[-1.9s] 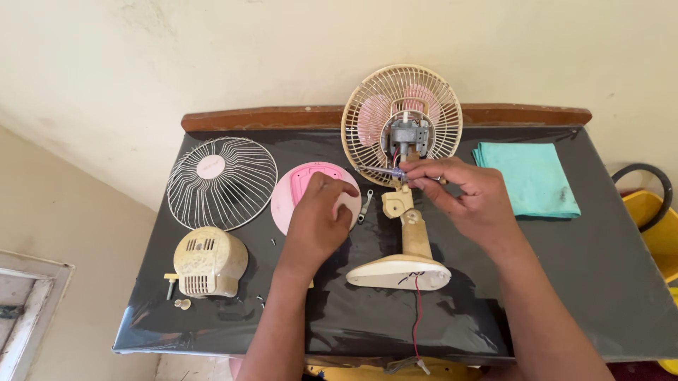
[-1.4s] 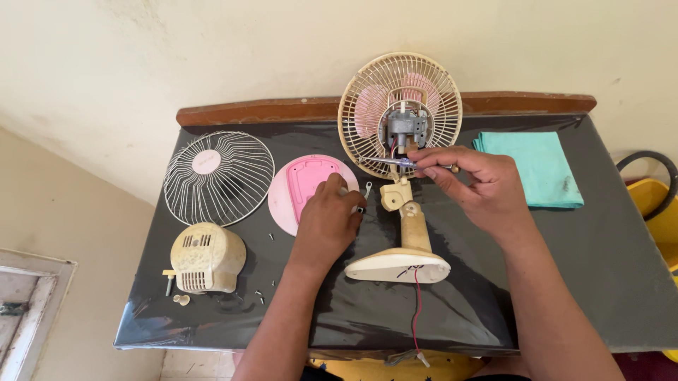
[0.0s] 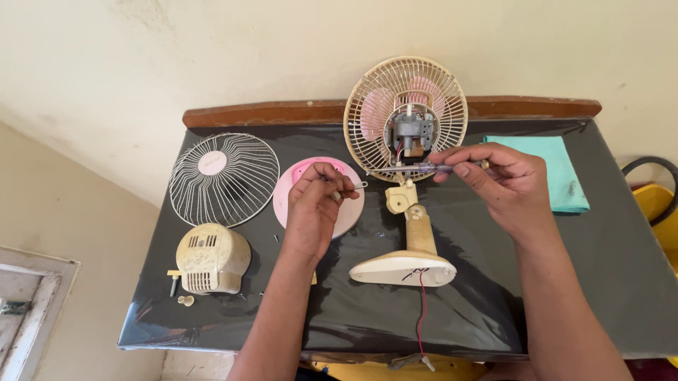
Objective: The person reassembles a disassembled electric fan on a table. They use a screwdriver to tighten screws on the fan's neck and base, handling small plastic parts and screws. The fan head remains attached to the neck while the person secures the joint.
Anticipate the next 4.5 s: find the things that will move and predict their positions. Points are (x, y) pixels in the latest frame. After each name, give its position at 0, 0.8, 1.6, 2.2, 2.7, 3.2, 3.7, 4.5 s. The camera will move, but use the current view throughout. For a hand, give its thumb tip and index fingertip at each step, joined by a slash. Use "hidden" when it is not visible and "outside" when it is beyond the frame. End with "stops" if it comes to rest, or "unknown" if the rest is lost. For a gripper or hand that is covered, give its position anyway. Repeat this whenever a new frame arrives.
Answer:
purple-handled screwdriver: (426, 167) (425, 174) (425, 173) (427, 169) (439, 171) (446, 171) hidden hidden
small metal link arm: (354, 187) (359, 186) (360, 186) (357, 183) (357, 182) (365, 174) (404, 178) (420, 171)
round white plastic gear: (335, 196) (339, 196) (341, 196) (338, 195) (336, 194) (354, 187) (369, 188) (385, 194)
left hand: (332, 183)/(333, 178) (337, 182)/(336, 179) (337, 181)/(337, 180) (332, 182)/(330, 180) (329, 186)/(328, 179) (349, 179)/(348, 175) (385, 185)/(382, 177) (401, 196)/(400, 174)
right hand: (457, 165)/(450, 158) (451, 170)/(442, 162) (451, 167)/(441, 159) (454, 160)/(447, 155) (473, 148)/(460, 151) (441, 170)/(440, 170) (406, 192)/(407, 187) (424, 171)/(414, 178)

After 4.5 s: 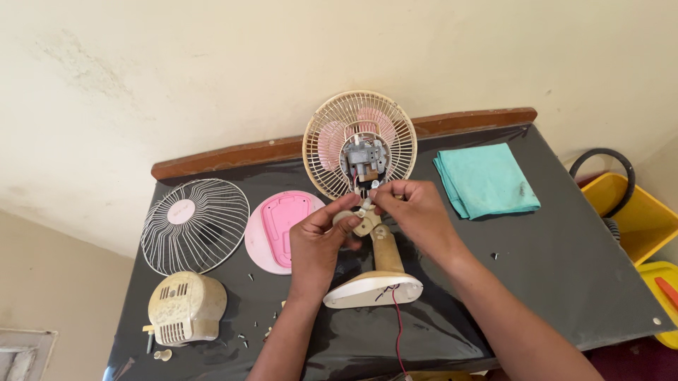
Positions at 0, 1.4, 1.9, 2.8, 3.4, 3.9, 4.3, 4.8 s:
purple-handled screwdriver: hidden (386, 214) (380, 218) (392, 210) (394, 202) (389, 204) hidden hidden
small metal link arm: (372, 194) (355, 225) (352, 229) (363, 216) (358, 207) (358, 209) (353, 212) (354, 220)
round white plastic gear: (343, 219) (338, 233) (341, 233) (342, 223) stops
left hand: (357, 219)/(354, 198) (339, 233)/(351, 222) (339, 229)/(349, 216) (340, 232)/(343, 203) (328, 223)/(345, 207) (334, 227)/(347, 205) stops
right hand: (374, 193)/(367, 200) (365, 228)/(361, 219) (362, 230)/(358, 221) (367, 222)/(360, 206) (370, 210)/(364, 201) (367, 212)/(363, 202) (365, 219)/(359, 210) (368, 227)/(360, 215)

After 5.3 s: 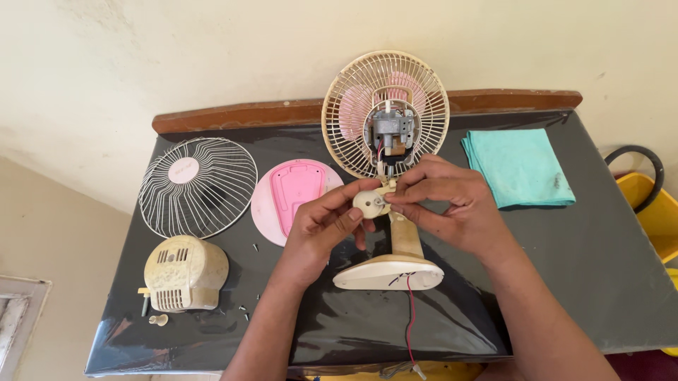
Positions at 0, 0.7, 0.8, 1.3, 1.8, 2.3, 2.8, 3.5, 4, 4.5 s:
purple-handled screwdriver: hidden hidden hidden (440, 179) (444, 183) (449, 182) (461, 185) (479, 159) (464, 161) (476, 161)
small metal link arm: (382, 200) (381, 211) (381, 210) (395, 202) (404, 199) (395, 202) (402, 202) (426, 159) (424, 160) (423, 174)
round white plastic gear: (369, 203) (360, 206) (361, 206) (374, 216) (373, 212) (368, 209) (364, 190) (366, 181) (367, 191) (367, 201)
left hand: (361, 210)/(374, 185) (371, 210)/(376, 188) (371, 211)/(374, 188) (377, 219)/(367, 214) (380, 222)/(365, 214) (373, 222)/(367, 209) (374, 209)/(370, 200) (369, 193)/(378, 171) (402, 206)/(384, 190) (396, 206)/(386, 186)
right hand: (396, 212)/(392, 197) (391, 216)/(384, 205) (391, 215)/(384, 203) (416, 193)/(406, 169) (416, 194)/(408, 184) (418, 195)/(412, 181) (423, 197)/(419, 186) (447, 147)/(441, 142) (435, 155)/(427, 149) (443, 160)/(437, 158)

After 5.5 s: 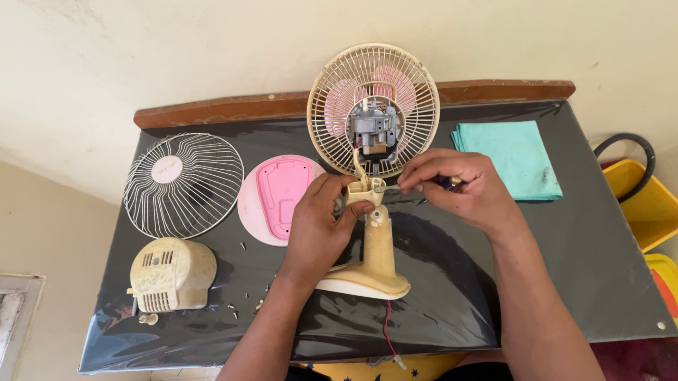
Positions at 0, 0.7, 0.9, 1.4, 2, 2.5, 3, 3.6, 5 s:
purple-handled screwdriver: (452, 182) (442, 188) (441, 187) (440, 185) (449, 180) (365, 237) (345, 238) (341, 243) (445, 157)
small metal link arm: (392, 187) (389, 186) (389, 186) (389, 188) (392, 180) (388, 173) (387, 176) (388, 178) (391, 183)
cream fan stand with neck joint: (378, 243) (378, 246) (376, 246) (374, 252) (360, 251) (358, 252) (356, 258) (357, 260) (365, 250)
left hand: (369, 205)/(356, 184) (370, 200)/(348, 171) (370, 203)/(372, 175) (371, 204)/(373, 185) (361, 199)/(360, 180) (360, 197)/(360, 177) (361, 199)/(362, 178) (361, 199)/(362, 177) (365, 200)/(368, 186)
right hand: (424, 191)/(408, 185) (418, 192)/(404, 187) (419, 191)/(402, 185) (420, 189)/(400, 184) (468, 169)/(470, 149) (385, 261)/(385, 236) (364, 250)/(354, 229) (357, 253)/(350, 237) (491, 133)/(475, 132)

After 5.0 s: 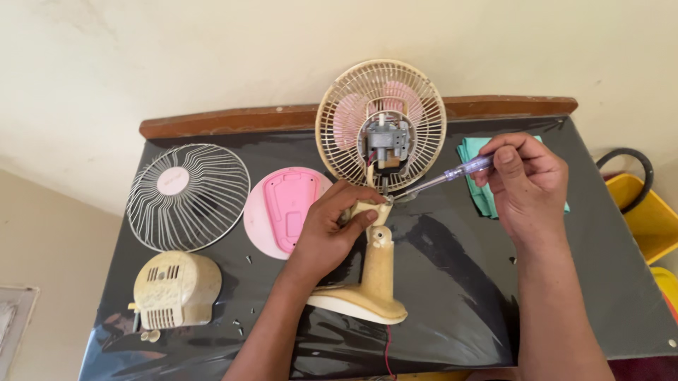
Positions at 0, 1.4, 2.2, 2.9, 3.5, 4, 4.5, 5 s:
purple-handled screwdriver: (458, 173) (443, 178) stops
right hand: (505, 149)/(488, 147) (483, 148)/(466, 151) (486, 147)/(470, 147) (486, 148)/(470, 147) (483, 150)/(469, 149) stops

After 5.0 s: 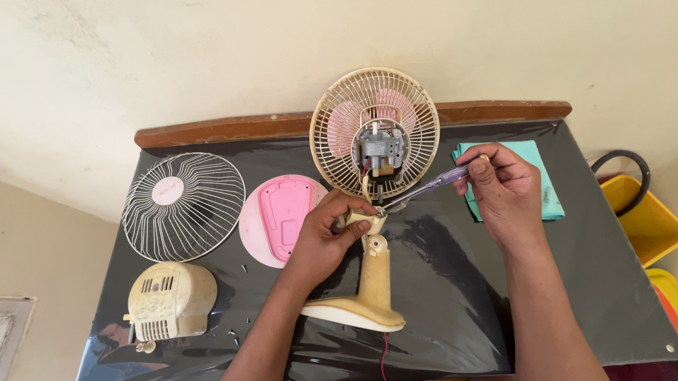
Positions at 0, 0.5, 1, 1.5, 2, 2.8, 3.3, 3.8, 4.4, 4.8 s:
purple-handled screwdriver: (439, 182) (438, 183) (437, 186) (435, 185) (458, 176) (448, 178) (442, 191) (436, 203) (441, 214) (439, 212)
left hand: (372, 226)/(373, 213) (373, 226)/(372, 213) (373, 226)/(374, 212) (373, 227)/(377, 214) (371, 226)/(372, 211) (367, 225)/(360, 206) (368, 229)/(363, 214) (365, 227)/(365, 204) (368, 229)/(367, 207) (367, 228)/(367, 209)
right hand: (474, 159)/(460, 158) (474, 161)/(462, 160) (471, 159)/(457, 164) (465, 159)/(453, 164) (507, 143)/(484, 156) (429, 181)/(428, 181) (400, 228)/(392, 206) (421, 214)/(416, 202) (415, 227)/(411, 212) (415, 225)/(410, 212)

